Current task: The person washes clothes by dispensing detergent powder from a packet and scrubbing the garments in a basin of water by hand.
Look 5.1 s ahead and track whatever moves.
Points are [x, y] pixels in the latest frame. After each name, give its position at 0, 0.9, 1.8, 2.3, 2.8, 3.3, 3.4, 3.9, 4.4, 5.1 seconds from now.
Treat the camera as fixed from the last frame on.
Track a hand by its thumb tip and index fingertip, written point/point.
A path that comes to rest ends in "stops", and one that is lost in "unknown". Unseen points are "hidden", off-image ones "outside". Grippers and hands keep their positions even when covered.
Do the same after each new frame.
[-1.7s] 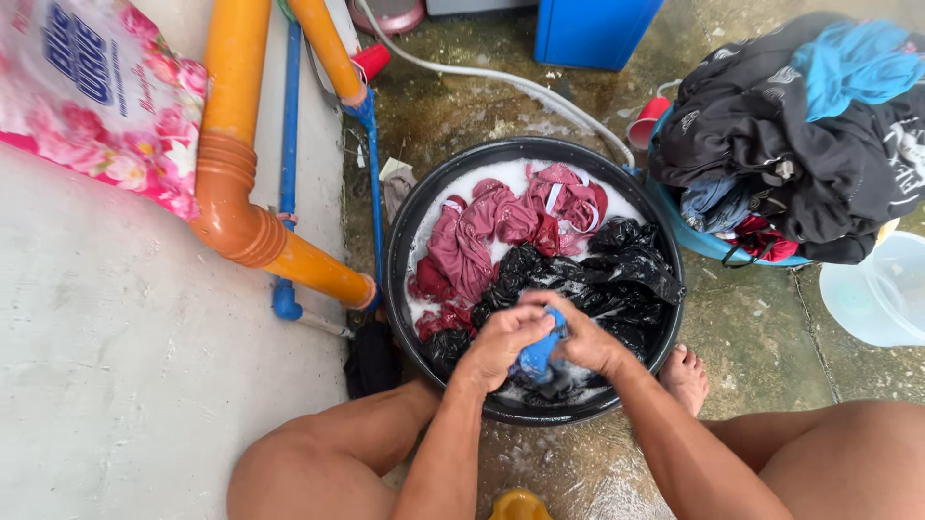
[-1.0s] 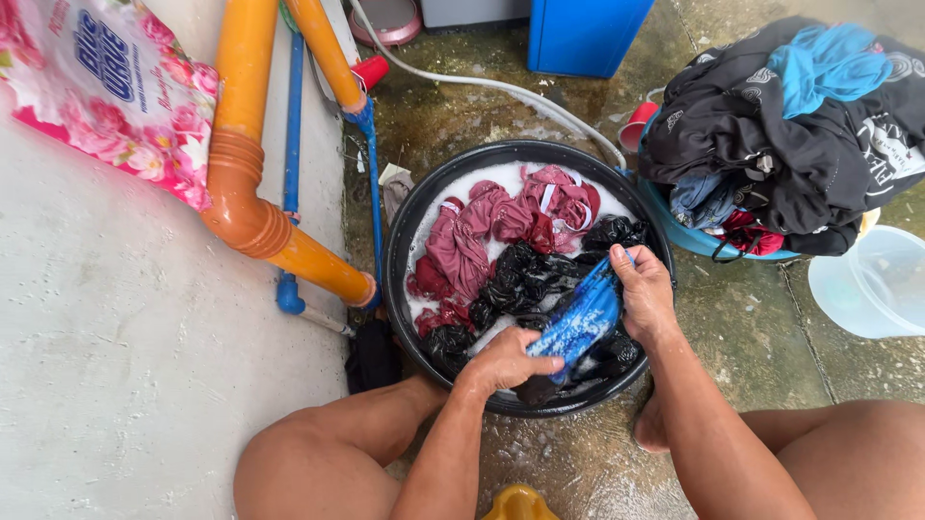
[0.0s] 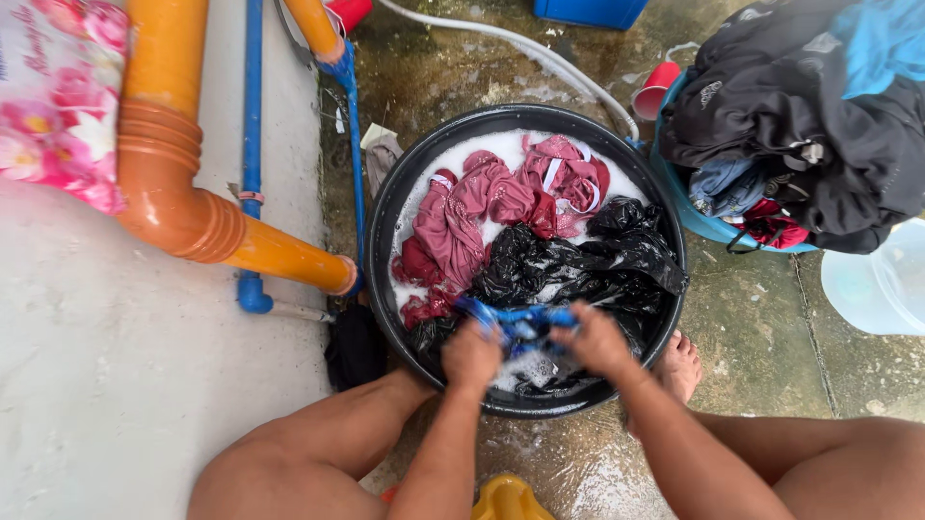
small blue and black patterned garment: [523, 324] [535, 337] [545, 332] [545, 322] [545, 328] [533, 331] [542, 330] [537, 330] [540, 336] [530, 340]
left hand: [494, 329]/[483, 336] [522, 313]/[535, 319] [488, 331]/[494, 340] [532, 320]/[539, 323] [533, 345]/[524, 342] [512, 356]/[498, 351] [512, 357]/[494, 351] [497, 318]/[521, 321] [533, 299]/[548, 314] [531, 360]/[527, 361]
right hand: [552, 332]/[561, 326] [528, 306]/[527, 304] [548, 316]/[542, 321] [526, 314]/[533, 309] [574, 319]/[599, 323] [557, 316]/[562, 326] [577, 299]/[579, 304] [526, 336]/[518, 349] [491, 380]/[501, 382] [552, 374]/[559, 364]

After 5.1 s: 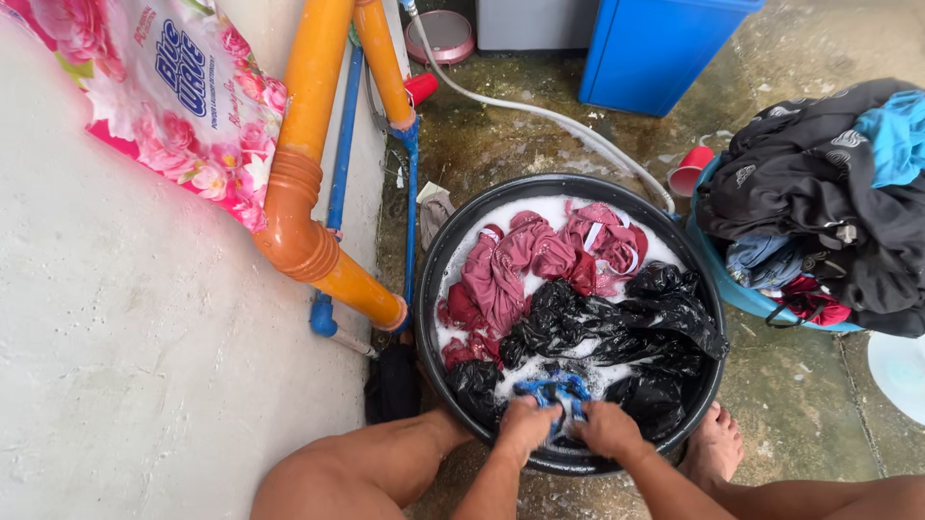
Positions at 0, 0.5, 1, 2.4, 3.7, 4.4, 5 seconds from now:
small blue and black patterned garment: [556, 393] [536, 376] [546, 378] [587, 355] [559, 384] [550, 381] [572, 376]
left hand: [558, 413]/[554, 414] [526, 351]/[544, 355] [538, 386]/[524, 391] [528, 363]/[534, 362] [522, 350]/[539, 351] [534, 387]/[521, 384] [554, 367]/[532, 357]
right hand: [577, 430]/[584, 421] [505, 405]/[512, 422] [544, 386]/[556, 376] [630, 318]/[616, 320] [512, 400]/[512, 406] [564, 358]/[594, 354] [574, 334]/[565, 355]

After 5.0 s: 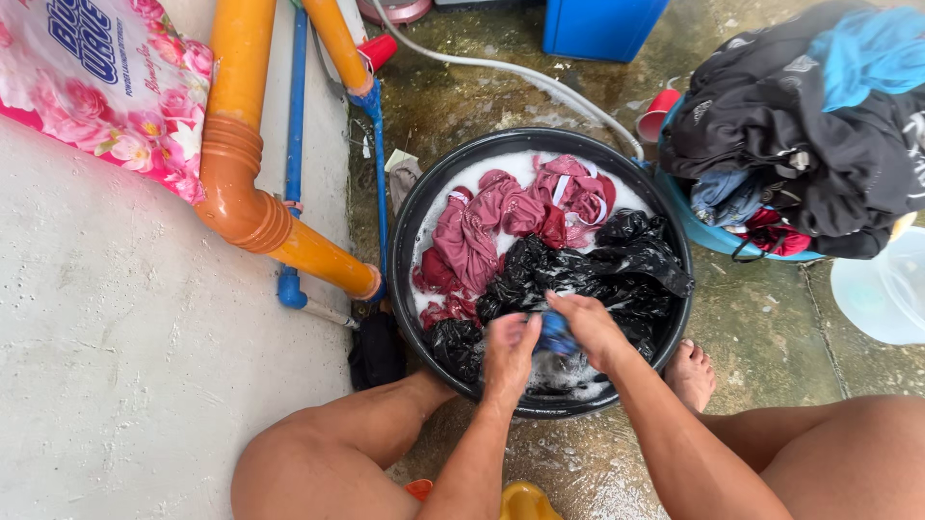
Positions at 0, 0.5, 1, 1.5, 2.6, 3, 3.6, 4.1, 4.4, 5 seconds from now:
small blue and black patterned garment: [554, 332] [539, 312] [550, 314] [555, 339] [544, 357] [537, 337] [544, 342] [537, 357] [557, 342] [553, 353]
left hand: [534, 325]/[513, 318] [535, 294]/[545, 296] [506, 313]/[498, 300] [490, 335]/[488, 315] [517, 383]/[514, 385] [488, 325]/[504, 327] [518, 322]/[533, 329] [521, 371]/[517, 369] [507, 318]/[512, 322] [530, 322]/[539, 321]
right hand: [552, 291]/[545, 312] [562, 339]/[545, 308] [595, 271]/[599, 284] [578, 283]/[587, 286] [557, 381]/[560, 373] [560, 322]/[561, 311] [507, 369]/[505, 356] [557, 377]/[564, 364] [580, 312]/[571, 312] [512, 349]/[515, 342]

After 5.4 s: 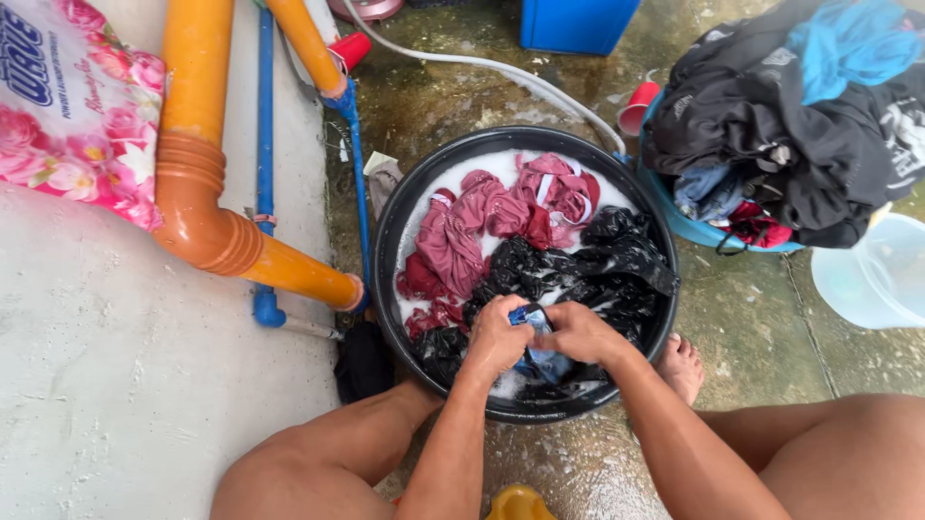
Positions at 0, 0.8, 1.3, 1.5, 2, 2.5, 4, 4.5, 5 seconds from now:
small blue and black patterned garment: [538, 341] [529, 309] [522, 310] [521, 341] [509, 342] [533, 364] [529, 340] [522, 332] [523, 314]
left hand: [528, 327]/[528, 307] [481, 293]/[490, 283] [464, 291]/[464, 291] [506, 344]/[494, 341] [472, 317]/[482, 322] [515, 321]/[529, 329] [514, 298]/[531, 297] [509, 366]/[501, 368] [488, 316]/[501, 319]
right hand: [534, 345]/[521, 327] [580, 313]/[581, 300] [568, 286]/[568, 292] [536, 347]/[547, 337] [541, 350]/[556, 340] [520, 313]/[529, 325] [563, 324]/[524, 318] [554, 349]/[563, 336] [539, 297]/[526, 287]

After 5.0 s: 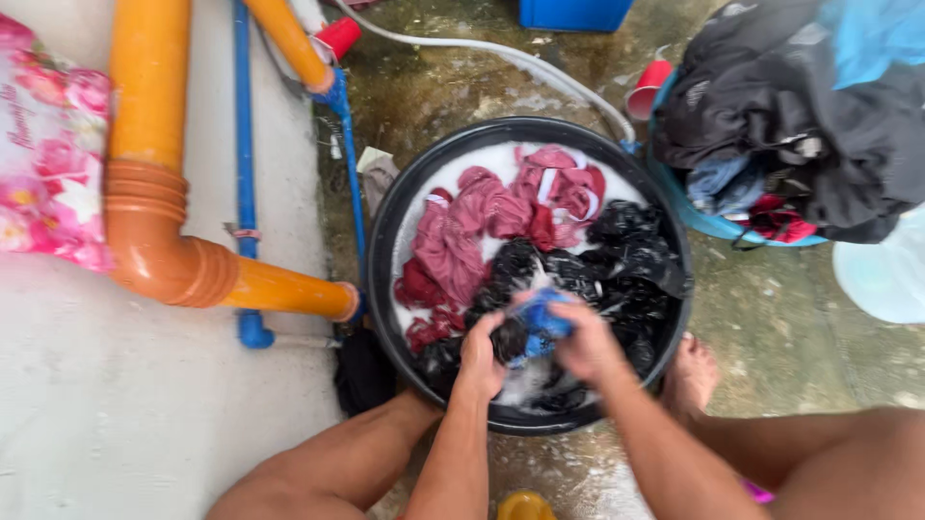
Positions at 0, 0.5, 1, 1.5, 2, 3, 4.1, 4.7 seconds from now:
small blue and black patterned garment: [533, 322] [496, 371] [527, 356] [503, 333] [541, 365] [549, 316] [523, 325] [486, 361]
left hand: [496, 322]/[510, 325] [507, 328]/[518, 323] [543, 404]/[529, 390] [483, 302]/[506, 328] [545, 325]/[550, 326] [529, 337]/[540, 320] [514, 305]/[526, 305] [509, 315]/[533, 319]
right hand: [551, 307]/[536, 295] [475, 375]/[481, 375] [560, 388]/[569, 371] [493, 360]/[489, 353] [543, 301]/[560, 314] [606, 252]/[592, 263] [543, 360]/[537, 313] [497, 336]/[496, 330]

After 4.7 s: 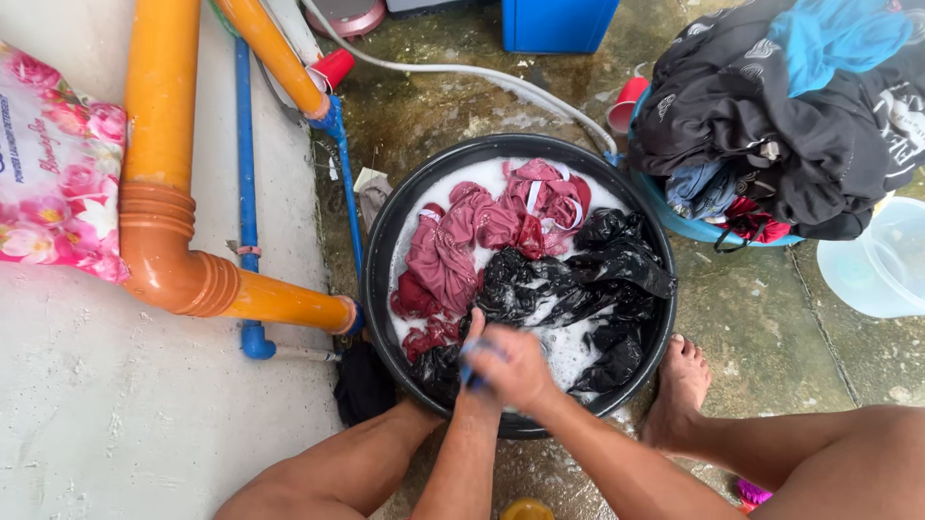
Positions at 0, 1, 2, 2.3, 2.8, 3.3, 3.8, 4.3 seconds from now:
small blue and black patterned garment: [477, 367] [514, 327] [528, 348] [530, 353] [523, 379] [518, 368] [553, 321] [550, 343]
left hand: [499, 322]/[522, 325] [484, 304]/[516, 303] [493, 321]/[504, 330] [487, 339]/[500, 316] [505, 335]/[515, 336] [541, 389]/[510, 339] [545, 325]/[536, 300] [524, 298]/[551, 308]
right hand: [488, 342]/[487, 336] [542, 339]/[536, 333] [562, 318]/[550, 319] [471, 378]/[477, 382] [513, 343]/[530, 347] [512, 368]/[513, 362] [587, 307]/[559, 314] [539, 365]/[558, 350]

